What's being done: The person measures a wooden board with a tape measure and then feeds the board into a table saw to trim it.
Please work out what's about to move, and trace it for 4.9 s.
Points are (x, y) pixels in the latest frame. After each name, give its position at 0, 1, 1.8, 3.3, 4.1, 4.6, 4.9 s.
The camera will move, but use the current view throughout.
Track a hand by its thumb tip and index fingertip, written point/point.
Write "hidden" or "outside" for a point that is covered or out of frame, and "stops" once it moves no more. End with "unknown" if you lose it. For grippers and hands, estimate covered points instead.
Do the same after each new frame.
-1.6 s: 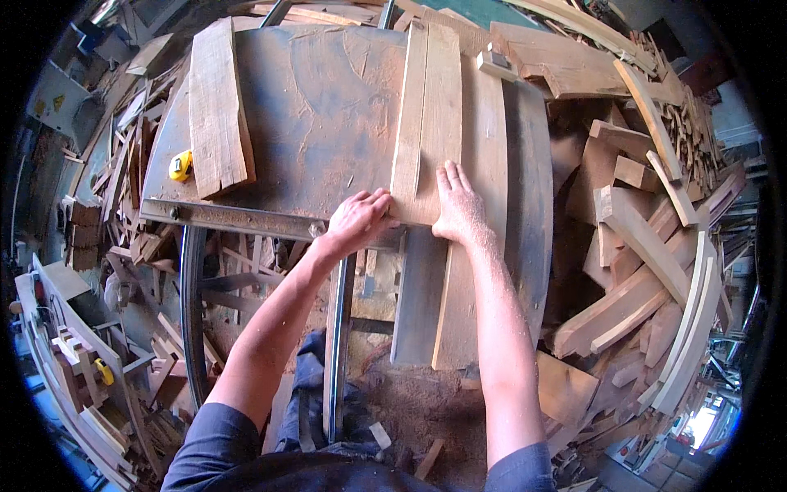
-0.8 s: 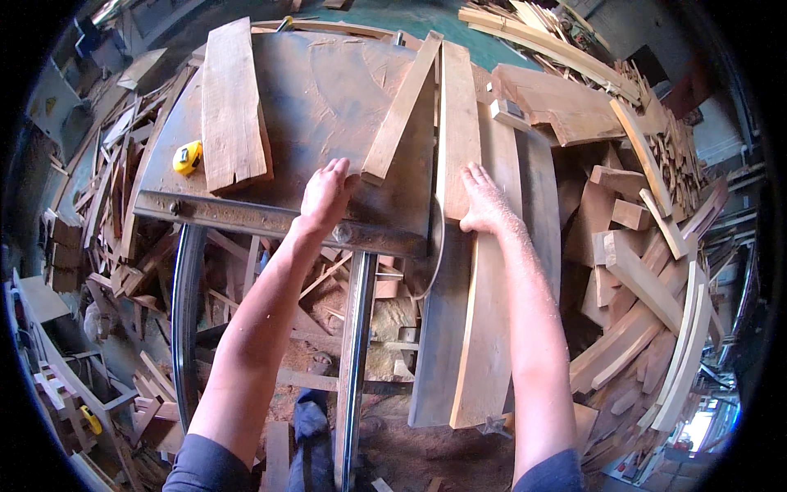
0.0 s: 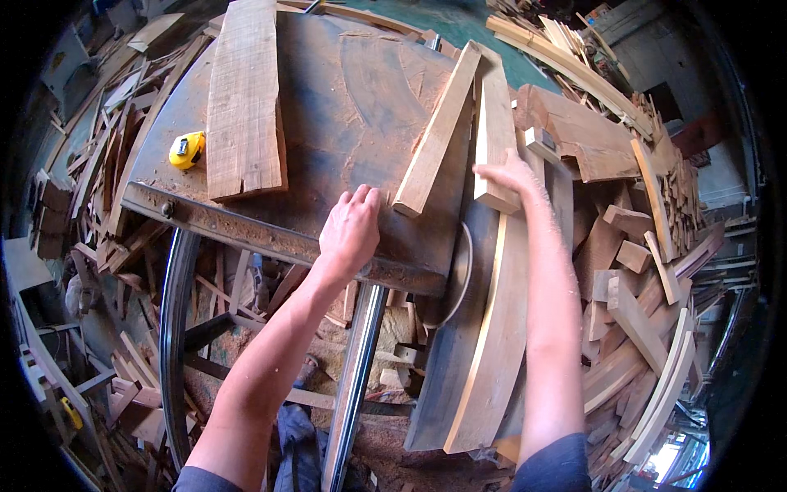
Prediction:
thick reddish-grained plank: (494, 125) (543, 179) (469, 371) (413, 449) (407, 440) (454, 424) (341, 471)
metal sliding saw table: (320, 148) (317, 144) (324, 142) (312, 134) stops
left hand: (372, 211)/(373, 204) (375, 214)/(372, 208) (362, 196)/(351, 192) (332, 400)/(322, 373) (411, 455)/(420, 455) outside outside
right hand: (482, 168)/(502, 158) (604, 254)/(592, 253) outside/(489, 486) outside outside outside outside

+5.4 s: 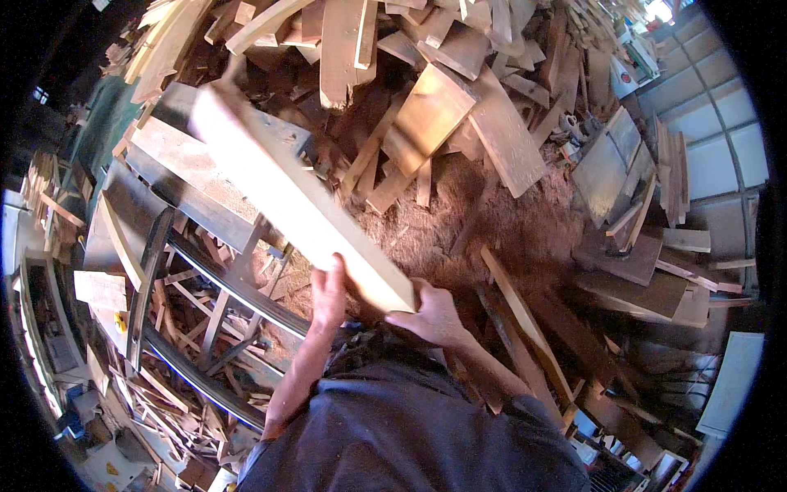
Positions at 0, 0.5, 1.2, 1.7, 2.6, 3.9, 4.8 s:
thick reddish-grained plank: (301, 203) (445, 254) (396, 155) (379, 148) stops
short wide wooden slab: (429, 118) (429, 118) (429, 118) (429, 118) (433, 115) (439, 155) (457, 271)
left hand: (335, 256)/(337, 251) (371, 322)/(369, 313) (359, 328)/(353, 323) (358, 317)/(354, 311) (378, 330)/(376, 331) (373, 334)/(368, 336) (168, 268)/(156, 274)
right hand: (391, 318)/(407, 285) (464, 321)/(476, 318) (415, 203)/(422, 207) (447, 311)/(452, 316) (463, 114)/(479, 104) (462, 158)/(464, 154) (465, 274)/(473, 264)

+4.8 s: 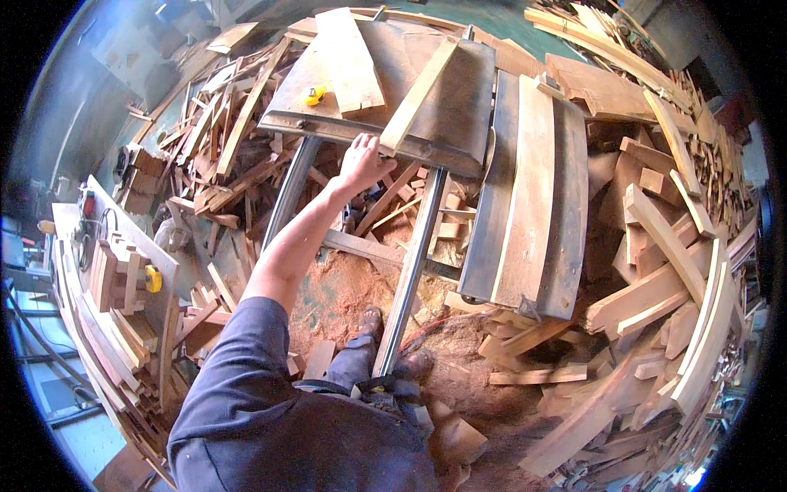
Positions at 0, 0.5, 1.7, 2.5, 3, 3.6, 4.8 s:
narrow wooden strip: (418, 93) (407, 87) (387, 175) (311, 252) (103, 360) (99, 407) (109, 389)
short wide wooden slab: (455, 440) (440, 425) (424, 412) hidden hidden hidden (424, 398)
left hand: (394, 165)/(381, 145) (382, 143)/(365, 131) (339, 251)/(321, 244) (324, 329)/(316, 306) (185, 371)/(177, 361) (147, 404)/(147, 409) (325, 345)/(319, 321)
right hand: (456, 449)/(465, 450) (432, 439)/(441, 442) (412, 423)/(421, 426) (443, 389)/(446, 388) (436, 364)/(442, 362) (435, 366)/(442, 364) (412, 420)/(419, 414)

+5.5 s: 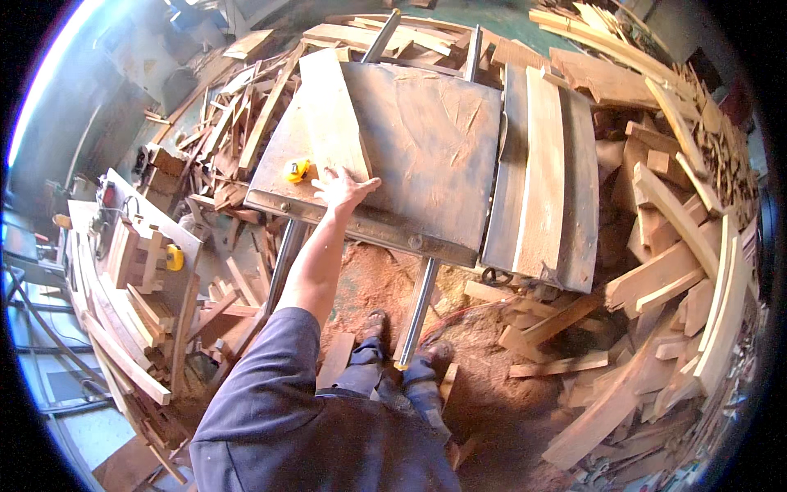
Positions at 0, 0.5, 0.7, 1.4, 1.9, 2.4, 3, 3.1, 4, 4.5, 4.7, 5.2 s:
short wide wooden slab: (448, 385) (452, 395) (456, 393) (471, 398) (532, 397) (580, 376) (557, 363) stops
wide wooden board: (333, 117) (338, 122) (320, 119) (282, 161) (278, 176) (279, 183) (323, 191) (323, 194) (317, 189) (319, 182) (313, 197) (366, 239)
metal sliding saw table: (387, 150) (402, 158) (388, 157) (351, 185) (344, 200) (347, 207) (375, 229) (368, 230) stops
left hand: (378, 185)/(338, 168) (363, 187)/(327, 166) (353, 188)/(319, 165) (325, 236)/(287, 214) (311, 254)/(271, 236) (316, 259)/(275, 241) (362, 279)/(326, 265) (354, 277)/(330, 270) (275, 361)/(268, 357) (302, 316)/(293, 306) (320, 273)/(322, 270) (339, 214)/(370, 217)
right hand: (455, 418)/(460, 414) (436, 429)/(442, 425) (424, 421)/(437, 413) (447, 426)/(457, 420) (528, 415)/(537, 414) (579, 393)/(589, 388) (458, 374)/(464, 366) (455, 357)/(460, 346) (345, 295)/(367, 246) (364, 288)/(384, 235) (370, 304)/(383, 265) (450, 360)/(431, 345)

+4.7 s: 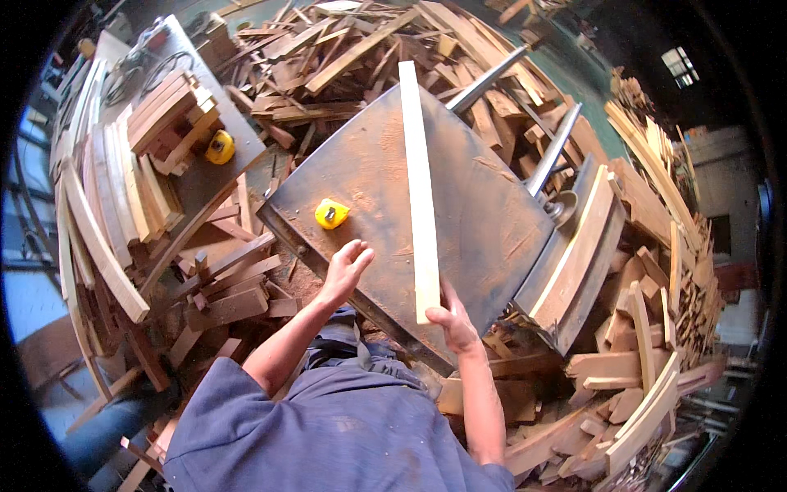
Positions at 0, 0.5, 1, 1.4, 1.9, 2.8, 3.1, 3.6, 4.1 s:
wide wooden board: (419, 191) (436, 248) (467, 284) (490, 278) (483, 281) (467, 296) (474, 306) (481, 309) (491, 314)
metal sliding saw table: (412, 221) (412, 221) (412, 221) (412, 221) (406, 231) (398, 242) stops
left hand: (373, 253)/(370, 248) (416, 208)/(432, 220) (472, 254)/(465, 259) (432, 306)/(418, 298) (386, 351)/(385, 345) (470, 281)/(463, 279) (476, 292)/(464, 286) (479, 303)/(467, 297) (490, 308)/(486, 297)
right hand: (433, 313)/(437, 275) (466, 377)/(445, 357) (462, 377)/(455, 378) (484, 359)/(472, 357) (478, 359)/(465, 360) (446, 380)/(438, 384) (441, 387)/(429, 391) (439, 396)/(435, 398) (452, 389)/(444, 387)

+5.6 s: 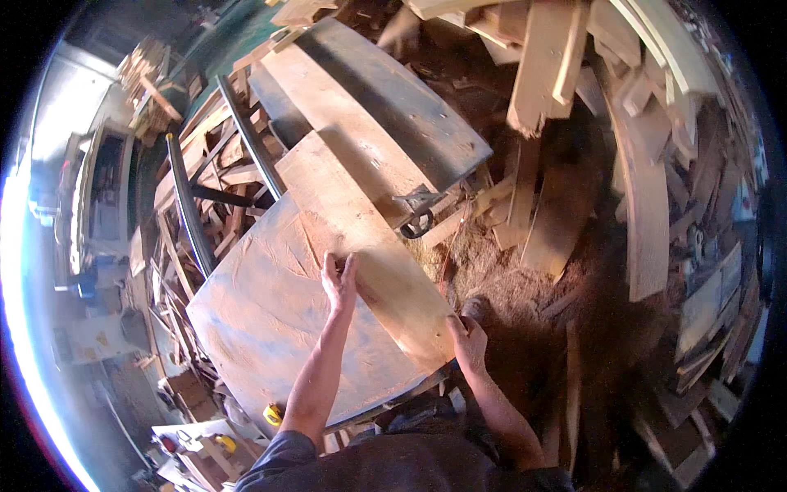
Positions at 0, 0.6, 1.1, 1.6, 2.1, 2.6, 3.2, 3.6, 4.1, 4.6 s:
wide wooden board: (366, 248) (352, 253) (352, 250) (347, 242) (344, 235) (340, 234) (342, 231) (351, 227) (365, 230) (455, 257)
metal sliding saw table: (307, 314) (304, 314) (303, 315) (298, 313) (294, 308) (290, 306) (291, 306) (291, 292) (309, 298) hidden
left hand: (356, 256)/(347, 265) (372, 246)/(354, 242) (372, 239)/(356, 237) (369, 233)/(352, 231) (366, 226)/(349, 225) (361, 222)/(345, 222) (359, 218)/(343, 218) (350, 217)/(344, 219) (329, 218)/(326, 221) (532, 267)/(519, 239)
right hand: (454, 319)/(459, 321) (465, 303)/(473, 307) (464, 293)/(476, 294) (462, 289)/(477, 289) (461, 282)/(467, 284) (455, 278)/(466, 280) (454, 272)/(468, 274) (445, 275)/(453, 274) (519, 308)/(524, 302) (669, 279)/(666, 279)

